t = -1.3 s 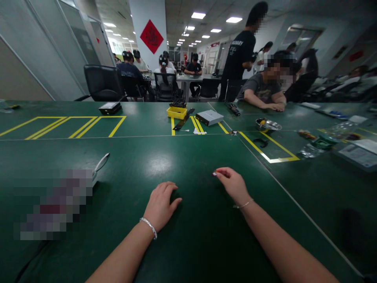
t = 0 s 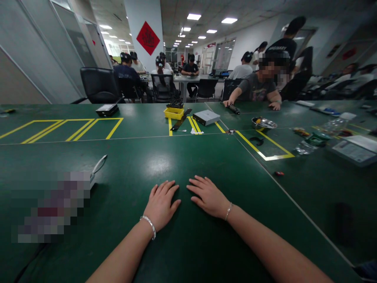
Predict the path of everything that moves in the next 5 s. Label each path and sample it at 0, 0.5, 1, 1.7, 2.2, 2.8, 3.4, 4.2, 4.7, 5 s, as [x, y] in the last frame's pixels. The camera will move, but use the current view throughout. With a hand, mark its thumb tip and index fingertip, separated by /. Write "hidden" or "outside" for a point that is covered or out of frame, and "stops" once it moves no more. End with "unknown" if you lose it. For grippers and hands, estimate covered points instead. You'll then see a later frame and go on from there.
small black part with metal tip: [277, 174] [277, 174] hidden hidden [177, 194] [176, 193] [174, 190] [180, 195] stops
small red cap: [281, 174] [281, 174] [281, 174] [281, 174] [254, 170] [232, 167] [188, 187] [183, 191] [179, 189] [180, 191]
left hand: [180, 191]/[182, 179] [180, 192]/[182, 179] [180, 192]/[182, 180] [182, 194]/[183, 189] [180, 187]/[180, 191] [179, 186]/[179, 187] [176, 183]/[177, 188] [183, 189]/[183, 190] [182, 188]/[179, 192] [183, 189]/[182, 190]
right hand: [198, 186]/[191, 175] [280, 168]/[279, 159] [275, 165]/[272, 162] [186, 194]/[179, 191] [268, 162]/[271, 157] [235, 161]/[232, 160] [192, 180]/[192, 176] [188, 187]/[184, 181] [187, 194]/[180, 176] [185, 190]/[178, 183]

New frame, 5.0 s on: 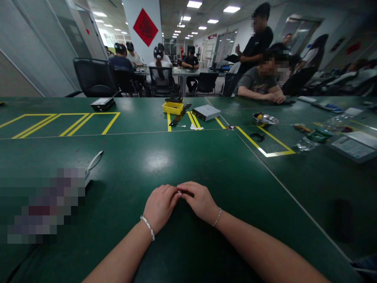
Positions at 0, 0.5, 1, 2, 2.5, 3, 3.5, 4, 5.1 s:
small black part with metal tip: [181, 192] [238, 164] [271, 167] hidden hidden hidden [178, 193] [177, 193] [176, 190]
small red cap: [178, 189] [239, 162] hidden hidden hidden [284, 170] [284, 170] hidden [197, 185]
left hand: [182, 186]/[181, 187] [181, 190]/[182, 180] [181, 189]/[181, 179] [181, 190]/[183, 178] [181, 190]/[182, 178] [181, 189]/[181, 177] [181, 188]/[182, 186] [181, 187]/[184, 182] [179, 184]/[181, 178]
right hand: [184, 188]/[177, 180] [243, 158]/[239, 154] [278, 159]/[276, 154] [276, 160]/[274, 153] [276, 158]/[272, 156] [207, 175]/[204, 174] [216, 166]/[210, 159] [274, 160]/[274, 160] [197, 176]/[197, 170]

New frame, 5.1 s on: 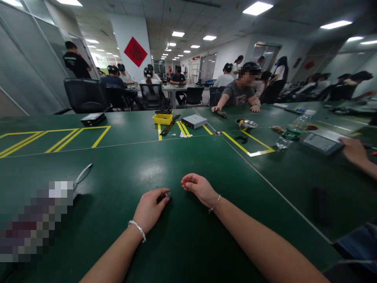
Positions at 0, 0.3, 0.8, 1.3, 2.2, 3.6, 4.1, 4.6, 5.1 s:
small black part with metal tip: [167, 195] [168, 194] [170, 197] [166, 194] [239, 159] hidden [245, 158] [225, 167] [200, 178]
small red cap: [184, 182] [181, 186] [174, 192] [172, 190] [243, 157] hidden hidden [260, 169] [238, 174]
left hand: [170, 189]/[172, 183] [171, 190]/[173, 183] [174, 191]/[176, 187] [170, 187]/[171, 183] [172, 191]/[170, 180] [174, 192]/[172, 179] [174, 193]/[172, 180] [173, 194]/[174, 191] [171, 186]/[172, 191]
right hand: [187, 178]/[187, 173] [185, 183]/[184, 177] [176, 188]/[174, 183] [174, 184]/[169, 182] [242, 150]/[241, 149] [258, 159]/[258, 154] [248, 153]/[247, 151] [175, 193]/[172, 191] [251, 154]/[261, 155]

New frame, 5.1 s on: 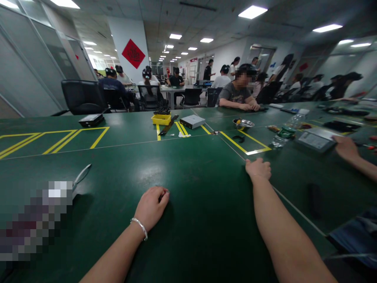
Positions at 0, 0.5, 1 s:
small black part with metal tip: [199, 176] [167, 190] [166, 193]
small red cap: [236, 170] [210, 175] [176, 182]
right hand: [249, 152]/[259, 153] [222, 150]/[220, 152] [179, 171]/[178, 174]

